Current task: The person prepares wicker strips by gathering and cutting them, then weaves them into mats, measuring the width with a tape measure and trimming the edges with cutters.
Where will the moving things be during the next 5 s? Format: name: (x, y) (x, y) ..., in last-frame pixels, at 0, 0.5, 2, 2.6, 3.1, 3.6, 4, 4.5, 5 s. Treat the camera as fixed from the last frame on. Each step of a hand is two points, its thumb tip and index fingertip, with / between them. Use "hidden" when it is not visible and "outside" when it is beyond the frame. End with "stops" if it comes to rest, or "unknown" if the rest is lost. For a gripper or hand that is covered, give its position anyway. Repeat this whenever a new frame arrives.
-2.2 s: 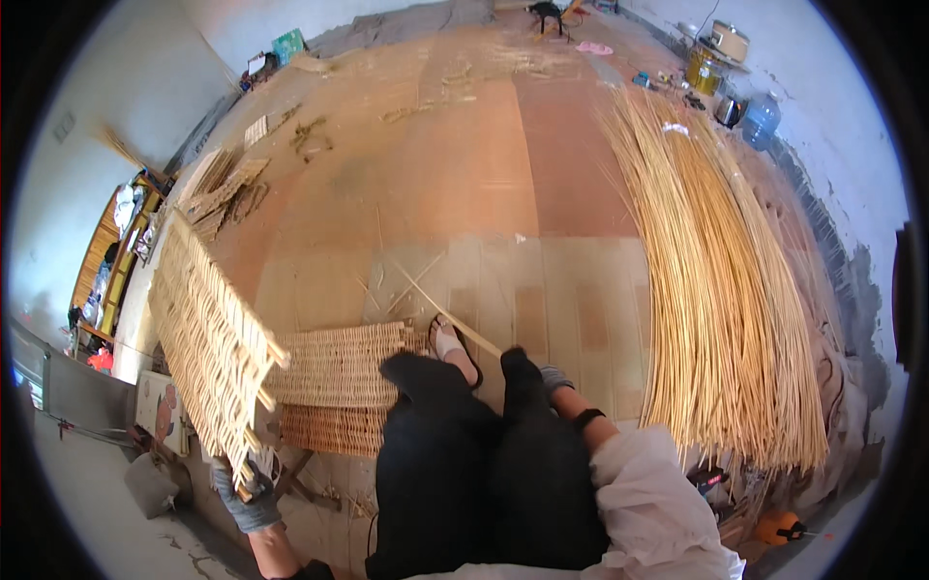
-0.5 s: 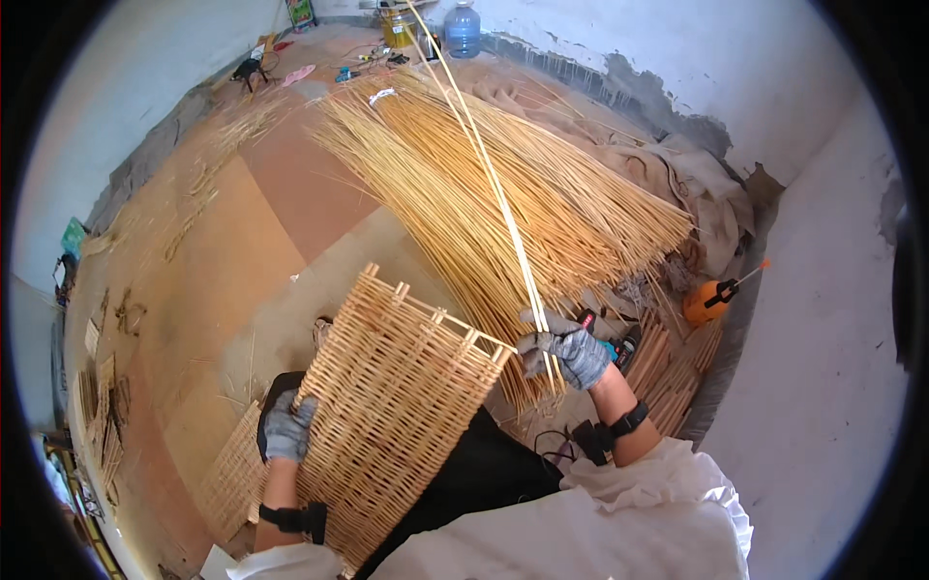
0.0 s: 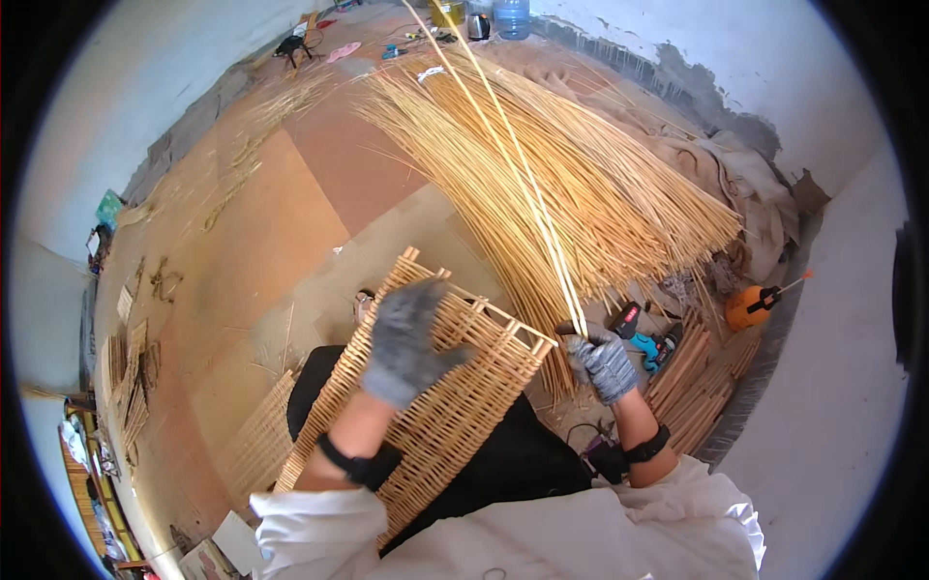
woven wicker panel: (414, 406) (415, 406) (382, 386) (394, 396) (393, 393) (383, 406) (375, 417) (380, 433) (410, 439)
pair of long wicker strips: (520, 181) (517, 207) (687, 329) (680, 257) (636, 205) (512, 217) (461, 210) (417, 206) (167, 433)
left hand: (467, 351)/(451, 292) (507, 369)/(493, 321) (484, 437)/(458, 380) (481, 443)/(459, 386) (492, 436)/(469, 381) (500, 407)/(499, 392) (474, 429)/(480, 421) (434, 409)/(428, 383) (261, 538)/(282, 534)
right hand: (573, 339)/(566, 337) (545, 344)/(545, 341) (625, 395)/(629, 391) (690, 320)/(691, 319) (653, 292)/(644, 281) (494, 357)/(487, 334) (459, 360)/(444, 327) (426, 391)/(420, 368) (452, 400)/(461, 387)

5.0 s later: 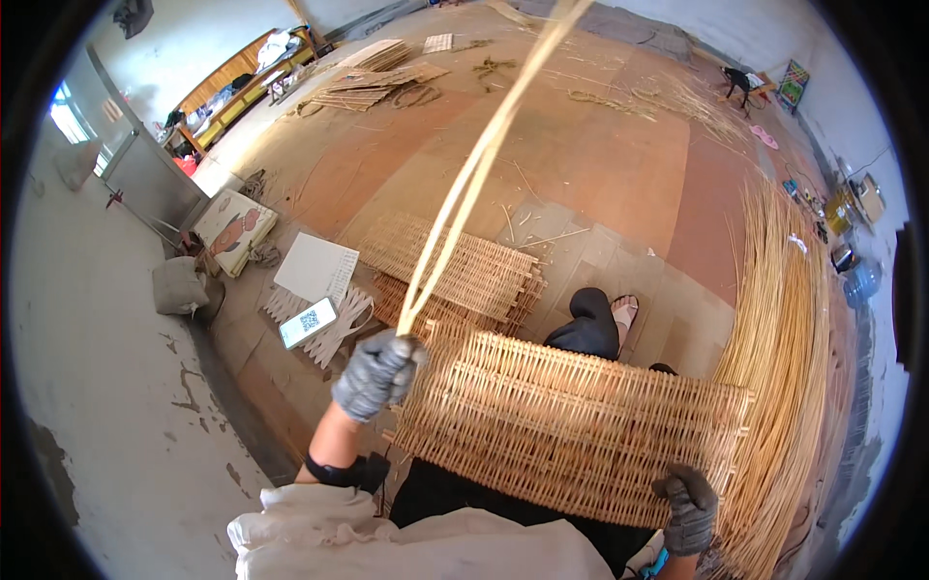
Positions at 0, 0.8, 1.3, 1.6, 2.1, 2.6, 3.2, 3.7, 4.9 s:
woven wicker panel: (566, 428) (580, 418) (596, 417) (596, 417) (596, 417) (605, 417) (618, 407) (595, 401) (609, 405)
pair of long wicker strips: (476, 167) (709, 323) (763, 329) (766, 382) (772, 404) (780, 402) (818, 448) (752, 572) (735, 574)
left hand: (407, 341)/(421, 360) (638, 441)/(653, 413) (666, 476)/(680, 438) (671, 482)/(683, 455) (668, 481)/(667, 465) (655, 471)/(662, 456) (671, 502)/(693, 468) (634, 498)/(676, 451) (651, 500)/(684, 467)
right hand: (675, 473)/(673, 469) (663, 498)/(660, 489) (619, 504)/(620, 489) (636, 524)/(623, 515) (643, 505)/(630, 495) (622, 506)/(605, 493) (652, 516)/(651, 501) outside (573, 558)/(573, 556)

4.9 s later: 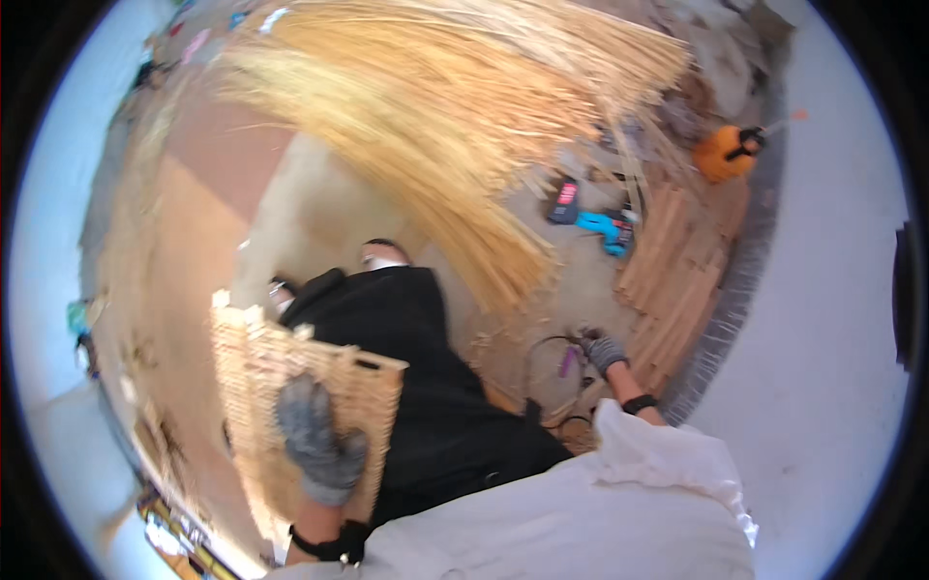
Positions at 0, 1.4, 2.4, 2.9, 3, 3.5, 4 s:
woven wicker panel: (302, 420) (345, 420) (139, 243) (243, 79) (273, 104) (340, 86) (725, 78)
left hand: (365, 429)/(322, 387) (393, 352)/(365, 312) (384, 518)/(387, 511) (535, 538)/(539, 538) (530, 550)/(535, 550) (401, 553)/(407, 552) (305, 432)/(317, 433)
right hand: (580, 342)/(581, 336) (430, 321)/(434, 294) (306, 182)/(284, 150) (479, 60)/(466, 32) (479, 74)/(468, 44) (477, 115)/(467, 102) (795, 230)/(787, 201)

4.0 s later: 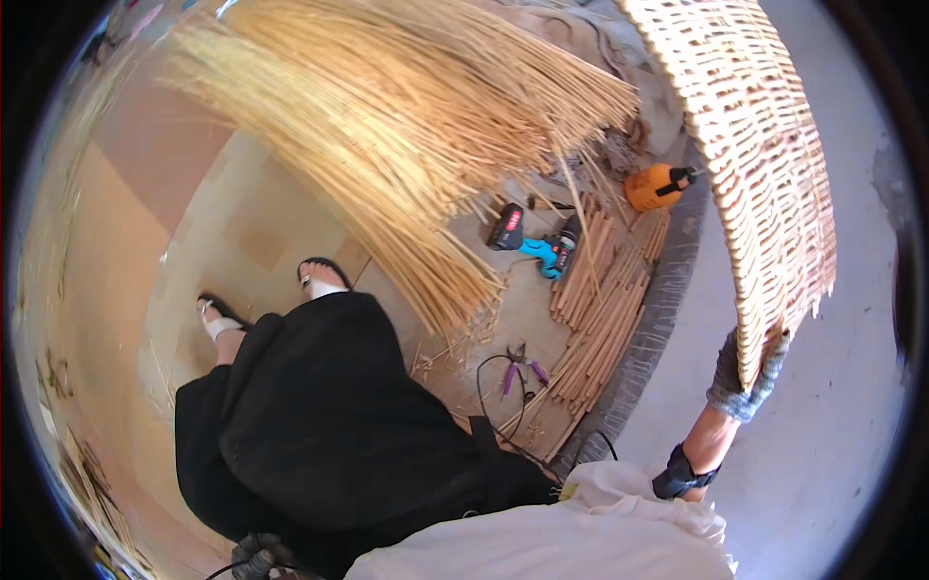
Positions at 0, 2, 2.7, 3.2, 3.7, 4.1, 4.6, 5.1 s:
woven wicker panel: (762, 167) (62, 198) (47, 255) hidden hidden hidden hidden hidden
left hand: (259, 549)/(265, 536) (233, 455)/(222, 437) (209, 498)/(218, 492) (87, 493)/(136, 478) unknown
right hand: (783, 337)/(775, 296) (149, 51)/(146, 64) unknown

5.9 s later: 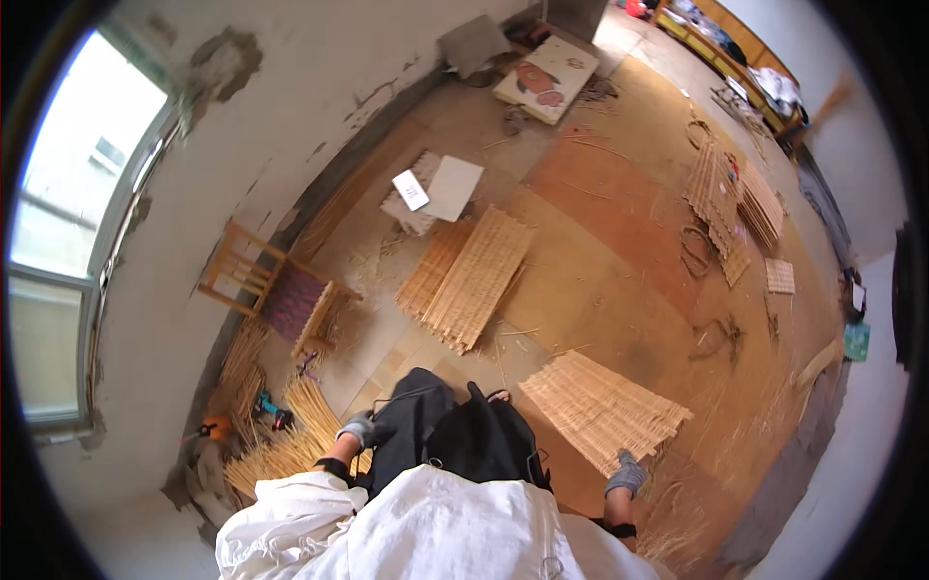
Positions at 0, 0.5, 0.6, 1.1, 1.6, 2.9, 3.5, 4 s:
woven wicker panel: (604, 410) (585, 453) (571, 457) (688, 302) (670, 121) hidden (642, 123) hidden
blue tape measure: hidden (721, 184) (721, 184) (721, 184) (721, 184) (687, 221) (762, 175) (666, 168)
left hand: (384, 425)/(376, 411) (419, 329)/(415, 315) (437, 300)/(430, 289) (607, 209)/(592, 206) (671, 123)/(669, 133) unknown
right hand: (626, 445)/(632, 444) (594, 480)/(594, 483) (578, 484)/(574, 488) (682, 353)/(684, 357) (690, 188)/(687, 190) (687, 227)/(682, 227) (736, 189)/(738, 202) (635, 176)/(622, 188)

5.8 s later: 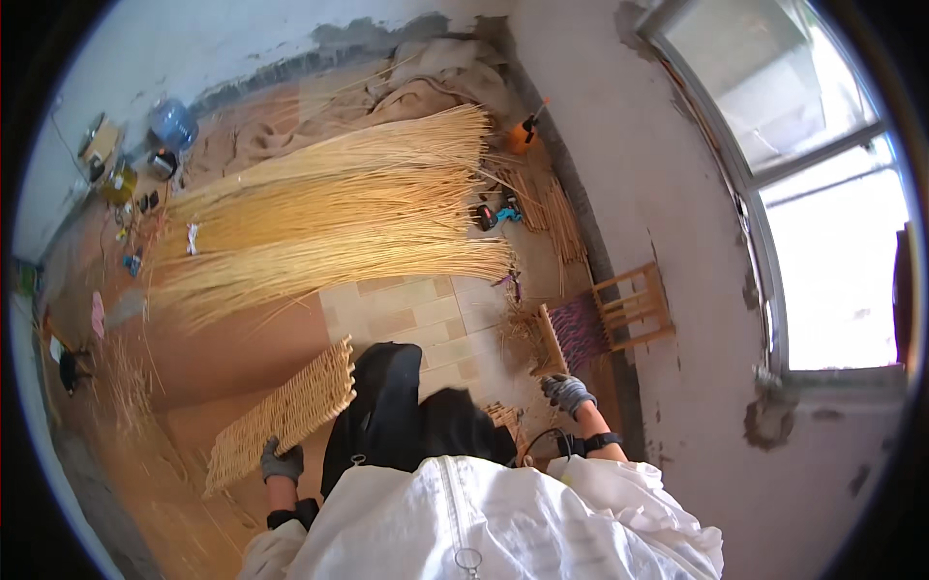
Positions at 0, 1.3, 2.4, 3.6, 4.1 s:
woven wicker panel: (283, 413) (422, 425) (466, 367) stops
blue tape measure: (553, 384) (493, 362) (528, 289) (473, 265) (459, 264)
left hand: (273, 442)/(278, 430) (461, 405)/(449, 416) (548, 458)/(546, 458) (548, 438)/(545, 449) (554, 432)/(554, 441)
right hand: (545, 378)/(544, 385) (506, 368)/(494, 368) (492, 254)/(486, 258) (482, 269)/(477, 268) (469, 267)/(465, 272)

